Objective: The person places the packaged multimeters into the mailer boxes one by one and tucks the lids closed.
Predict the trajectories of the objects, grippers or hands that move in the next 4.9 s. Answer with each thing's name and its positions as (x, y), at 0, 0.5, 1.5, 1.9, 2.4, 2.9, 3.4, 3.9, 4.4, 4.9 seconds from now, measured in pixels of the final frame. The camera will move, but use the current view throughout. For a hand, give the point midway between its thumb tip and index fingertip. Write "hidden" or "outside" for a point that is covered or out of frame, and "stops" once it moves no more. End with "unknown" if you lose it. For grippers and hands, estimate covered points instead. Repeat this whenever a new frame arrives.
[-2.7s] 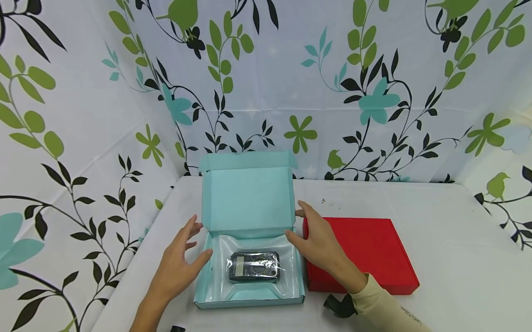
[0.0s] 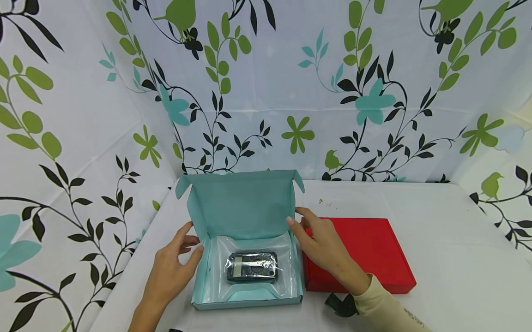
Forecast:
right hand: (286, 216) (286, 216) (287, 213) (287, 213) (287, 216) (286, 219) (286, 222) (287, 226) stops

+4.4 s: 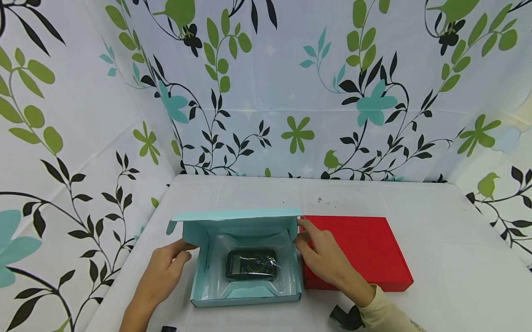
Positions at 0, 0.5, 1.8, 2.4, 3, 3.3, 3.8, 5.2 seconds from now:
light blue mailer box: (244, 245) (244, 246) (243, 248) (242, 246) (243, 247) (244, 248) (244, 252) (242, 258)
left hand: (190, 243) (190, 243) (172, 224) (172, 232) (170, 239) (169, 244) (170, 248) (172, 261)
right hand: (288, 231) (288, 232) (294, 223) (293, 221) (294, 230) (295, 235) (296, 245) (297, 262)

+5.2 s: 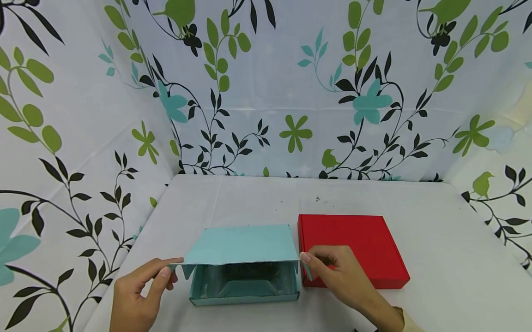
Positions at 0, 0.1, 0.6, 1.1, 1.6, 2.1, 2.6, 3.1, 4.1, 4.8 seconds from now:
light blue mailer box: (244, 257) (244, 258) (243, 262) (243, 263) (243, 264) (243, 265) (244, 266) (244, 269) (245, 273) (246, 273)
left hand: (173, 262) (173, 262) (174, 266) (172, 271) (174, 276) (177, 280) (180, 283) (181, 289) (186, 299) (188, 301)
right hand: (298, 261) (298, 262) (294, 266) (295, 267) (295, 272) (295, 277) (293, 284) (292, 291) (292, 296) (293, 300)

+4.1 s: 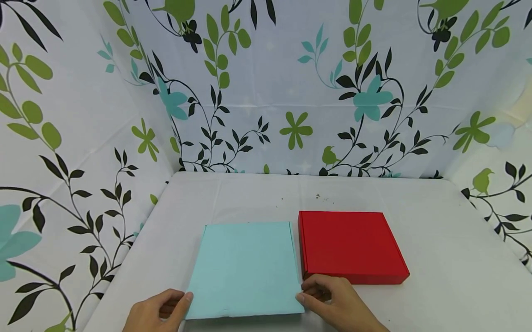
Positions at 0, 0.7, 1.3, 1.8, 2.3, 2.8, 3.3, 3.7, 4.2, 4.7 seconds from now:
left hand: (187, 296) (189, 298) (190, 301) (191, 300) (191, 300) (195, 293) (200, 297) (198, 301) stops

